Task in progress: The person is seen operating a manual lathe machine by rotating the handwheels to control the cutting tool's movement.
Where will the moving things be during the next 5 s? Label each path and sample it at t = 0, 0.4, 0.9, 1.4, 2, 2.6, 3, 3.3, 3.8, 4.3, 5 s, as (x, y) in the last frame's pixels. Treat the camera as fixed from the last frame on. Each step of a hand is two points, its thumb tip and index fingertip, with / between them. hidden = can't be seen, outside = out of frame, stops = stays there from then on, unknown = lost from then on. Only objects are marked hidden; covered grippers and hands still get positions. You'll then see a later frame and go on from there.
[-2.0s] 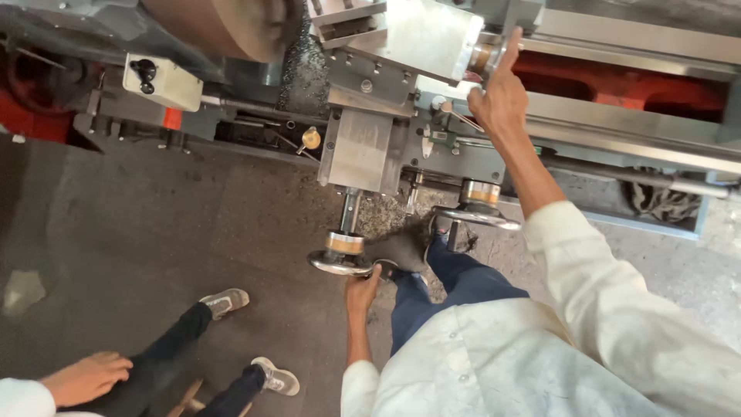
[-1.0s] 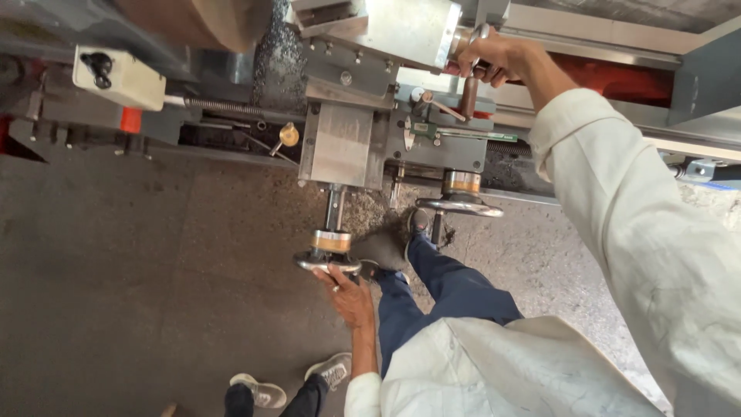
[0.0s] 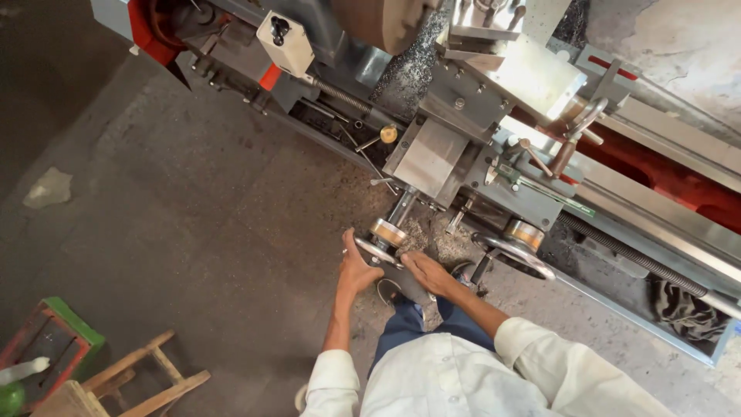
chrome cross-slide handwheel with brass dial: (379, 251) (379, 257) (353, 308) (353, 308) (353, 308) (353, 308) (353, 308) (353, 308) (379, 270) (371, 268) (364, 270)
left hand: (379, 270)/(346, 225) (371, 276)/(347, 234) (295, 230)/(284, 219) (263, 238)/(257, 231) (252, 258)/(247, 251) (272, 285)/(265, 269) (271, 298)/(265, 282) (391, 276)/(353, 230) (370, 250)/(350, 231) (359, 249)/(354, 231) (357, 252)/(351, 241)
right hand: (406, 257)/(402, 256) (405, 267)/(402, 254) (475, 250)/(466, 240) (487, 221)/(482, 215) (523, 209)/(517, 202) (518, 246)/(508, 232) (518, 238)/(508, 223) (433, 248)/(430, 236) (401, 270)/(407, 271) (405, 270)/(401, 256) (391, 265)/(395, 259)

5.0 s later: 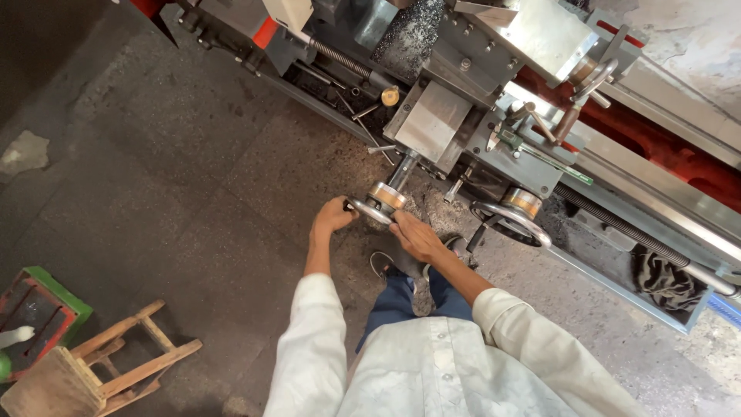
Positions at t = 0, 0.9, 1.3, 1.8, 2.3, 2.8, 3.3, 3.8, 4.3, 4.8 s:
chrome cross-slide handwheel with brass dial: (373, 212) (384, 210) (378, 215) (384, 219) (390, 225) (385, 226) (368, 225) (358, 220) stops
left hand: (355, 216)/(350, 205) (407, 233)/(371, 210) (409, 225)/(395, 226) (388, 210)/(390, 220) (364, 193)/(397, 230) (374, 226)/(347, 198) (372, 219)/(352, 193) (358, 214)/(354, 195) (362, 213)/(366, 214) (363, 221)/(349, 204)
right hand: (391, 226)/(394, 221) (357, 202)/(375, 204) (413, 182)/(415, 197) (407, 221)/(404, 227) (405, 229)/(402, 221) (392, 220)/(400, 223) (377, 211)/(391, 216) (399, 222)/(396, 213) (397, 231)/(390, 210) (384, 225)/(376, 204)

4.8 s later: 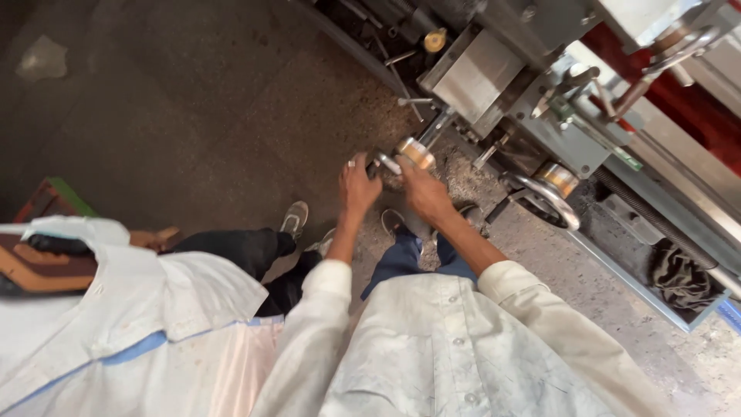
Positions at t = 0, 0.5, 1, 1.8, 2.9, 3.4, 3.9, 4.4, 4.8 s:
left hand: (380, 175)/(367, 156) (419, 193)/(390, 161) (432, 195)/(417, 188) (398, 160)/(408, 183) (400, 195)/(376, 140) (376, 174)/(368, 145) (374, 176)/(377, 160) (374, 172)/(372, 158) (386, 187)/(363, 167)
right hand: (405, 182)/(399, 158) (379, 172)/(386, 157) (432, 153)/(433, 162) (427, 188)/(423, 178) (400, 173)/(409, 174) (403, 166)/(412, 163) (421, 192)/(423, 180) (409, 187)/(414, 183) (389, 174)/(399, 168)

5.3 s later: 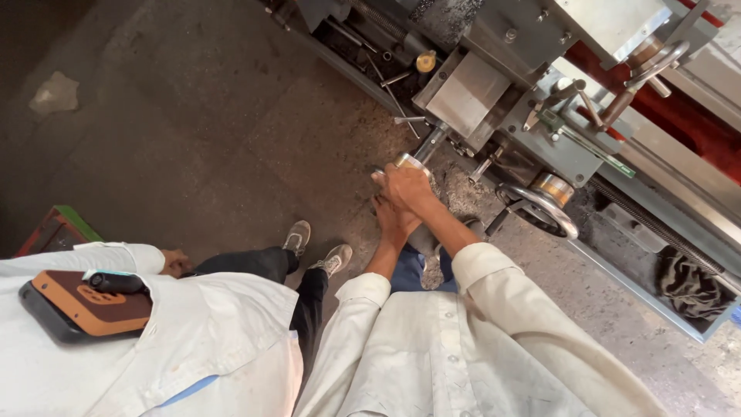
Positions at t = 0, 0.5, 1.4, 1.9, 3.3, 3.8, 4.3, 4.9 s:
chrome cross-slide handwheel with brass dial: (395, 183) (397, 186) (402, 190) (399, 190) (392, 194) (393, 198) (398, 203) (399, 196)
left hand: (425, 209)/(398, 181) (425, 203)/(413, 196) (384, 165)/(413, 208) (370, 166)/(395, 193) (371, 198)/(373, 195) (381, 218)/(371, 190) (433, 215)/(391, 186) (433, 217)/(418, 205)
right hand: (375, 180)/(391, 179) (443, 180)/(441, 195) (426, 207)/(422, 195) (413, 197)/(420, 200) (412, 213)/(404, 191) (399, 201)/(397, 187) (387, 193)/(388, 184) (443, 199)/(444, 202)

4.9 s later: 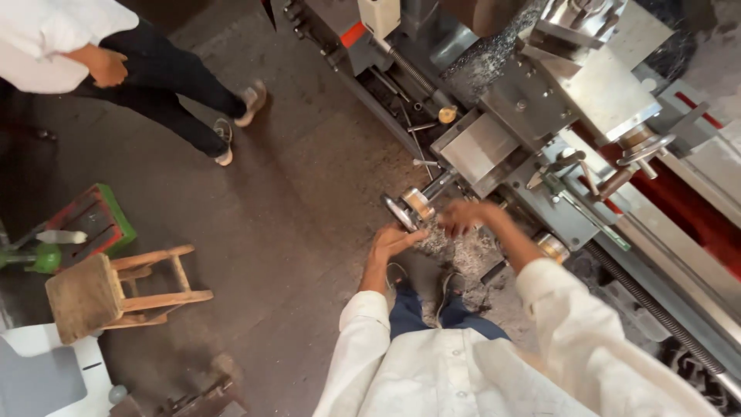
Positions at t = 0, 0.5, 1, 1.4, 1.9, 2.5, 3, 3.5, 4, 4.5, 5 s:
left hand: (426, 237)/(416, 227) (407, 208)/(405, 218) (385, 192)/(399, 225) (372, 192)/(399, 227) (387, 224)/(379, 185) (377, 217)/(380, 188) (374, 221)/(376, 211) (394, 245)/(376, 206) (423, 240)/(392, 211) (420, 238)/(402, 229) (411, 216)/(400, 228)
right hand: (438, 224)/(440, 229) (410, 249)/(419, 223) (419, 236)/(418, 223) (410, 230)/(413, 230) (396, 211)/(408, 220) (420, 240)/(422, 238) (417, 237)/(417, 234) (404, 223)/(413, 227) (393, 211)/(408, 212) (434, 242)/(436, 239) (409, 245)/(416, 225)

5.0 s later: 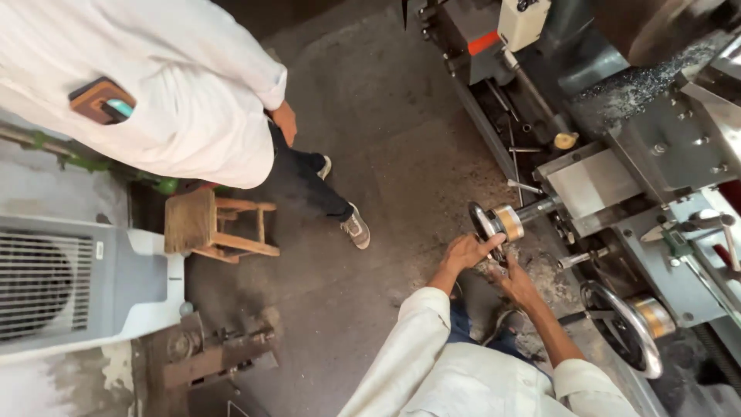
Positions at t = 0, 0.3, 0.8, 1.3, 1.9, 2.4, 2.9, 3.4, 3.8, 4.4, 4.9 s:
chrome cross-slide handwheel with brass dial: (485, 229) (484, 231) (491, 235) (485, 229) (486, 229) (485, 227) (486, 230) (485, 248) (499, 248) (495, 247) (498, 258)
left hand: (502, 239)/(483, 247) (491, 225)/(486, 246) (479, 209)/(484, 257) (471, 197)/(478, 244) (473, 230)/(472, 198) (461, 215)/(472, 204) (423, 286)/(421, 291) (462, 301)/(452, 288) (518, 277)/(493, 259) (508, 250)/(470, 225) (503, 241)/(497, 249)
right hand: (489, 268)/(500, 249) (495, 257)/(504, 247) (503, 262)/(502, 255) (497, 246)/(499, 251) (486, 225)/(492, 234) (503, 255)/(503, 245) (496, 243)/(500, 248) (478, 243)/(488, 257) (477, 231)/(484, 246) (528, 293)/(533, 289) (509, 289)/(513, 283)

